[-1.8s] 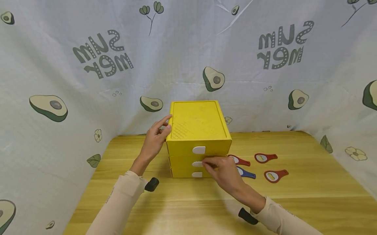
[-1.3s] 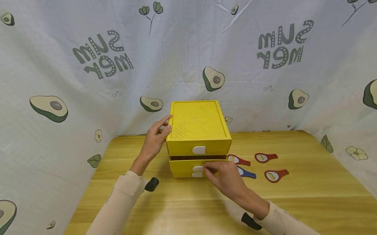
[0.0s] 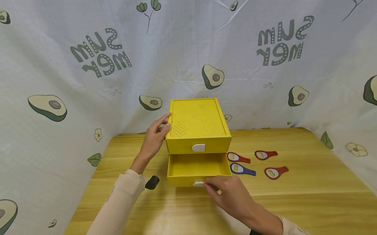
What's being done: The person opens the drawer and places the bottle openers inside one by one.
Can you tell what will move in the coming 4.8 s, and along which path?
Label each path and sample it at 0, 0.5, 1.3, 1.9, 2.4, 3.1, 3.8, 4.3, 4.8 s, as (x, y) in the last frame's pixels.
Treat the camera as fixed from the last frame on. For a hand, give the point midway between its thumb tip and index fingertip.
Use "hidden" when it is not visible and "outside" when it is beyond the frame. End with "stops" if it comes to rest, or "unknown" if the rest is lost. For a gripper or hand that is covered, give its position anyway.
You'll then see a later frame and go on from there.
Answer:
right hand: (211, 188) (212, 198) (214, 204) (230, 191) (244, 174) (250, 168) (250, 174) (251, 175) (253, 174)

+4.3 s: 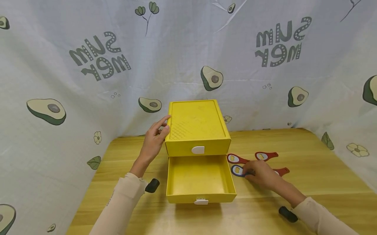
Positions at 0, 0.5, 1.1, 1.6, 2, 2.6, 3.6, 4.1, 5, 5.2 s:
blue bottle opener: (242, 172) (243, 170) (247, 165) (244, 162) (237, 164) (212, 171) (191, 179) (186, 187) stops
right hand: (251, 177) (254, 175) (256, 171) (255, 170) (248, 172) (222, 177) (199, 184) (194, 187) (219, 176) (228, 172)

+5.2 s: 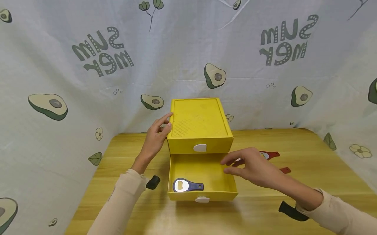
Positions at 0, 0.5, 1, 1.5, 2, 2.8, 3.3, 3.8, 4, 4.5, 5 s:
red bottle opener: (285, 170) (285, 170) (285, 170) (285, 170) (278, 175) (275, 173) (274, 170) (271, 165) (269, 164) (262, 159) (248, 160)
right hand: (230, 171) (256, 160) (271, 160) (285, 172) (287, 176) (283, 177) (282, 175) (281, 171) (279, 169) (272, 165) (260, 168)

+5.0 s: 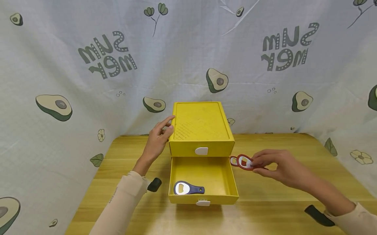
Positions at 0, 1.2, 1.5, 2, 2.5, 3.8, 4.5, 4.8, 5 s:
yellow drawer with white handle: (203, 181) (203, 181) (203, 181) (203, 181) (203, 181) (203, 182) (202, 176) (201, 172) (200, 170)
red bottle opener: (250, 164) (213, 168) (210, 171) (212, 178) (213, 174) stops
right hand: (261, 172) (224, 177) (220, 179) (223, 179) (229, 196) (218, 209) (215, 193) (214, 182) (214, 178)

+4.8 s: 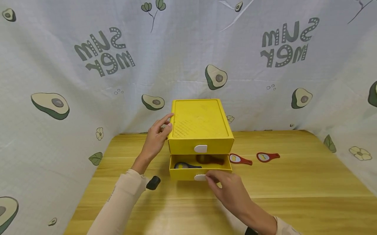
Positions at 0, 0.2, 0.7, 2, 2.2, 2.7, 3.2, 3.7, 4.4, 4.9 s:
yellow drawer with white handle: (200, 170) (199, 168) (197, 164) stops
yellow drawer with white handle: hidden hidden (196, 172) (196, 172) (196, 172) (196, 172) (196, 172) (196, 172) (198, 176) (199, 179)
right hand: (213, 180) (213, 175) (212, 167) (214, 169) (213, 172) (211, 175) (210, 175) (210, 175) (212, 182) (210, 190)

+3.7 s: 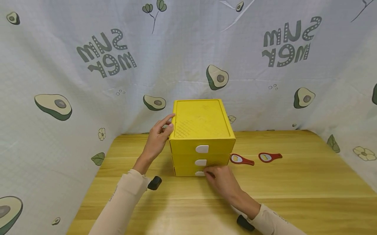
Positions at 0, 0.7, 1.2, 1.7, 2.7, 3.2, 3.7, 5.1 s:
yellow drawer with white handle: (197, 172) (199, 176) (200, 180) (201, 184) (201, 191) stops
right hand: (212, 175) (213, 182) (212, 190) (215, 202) (217, 221) (216, 219) (227, 197) (250, 162)

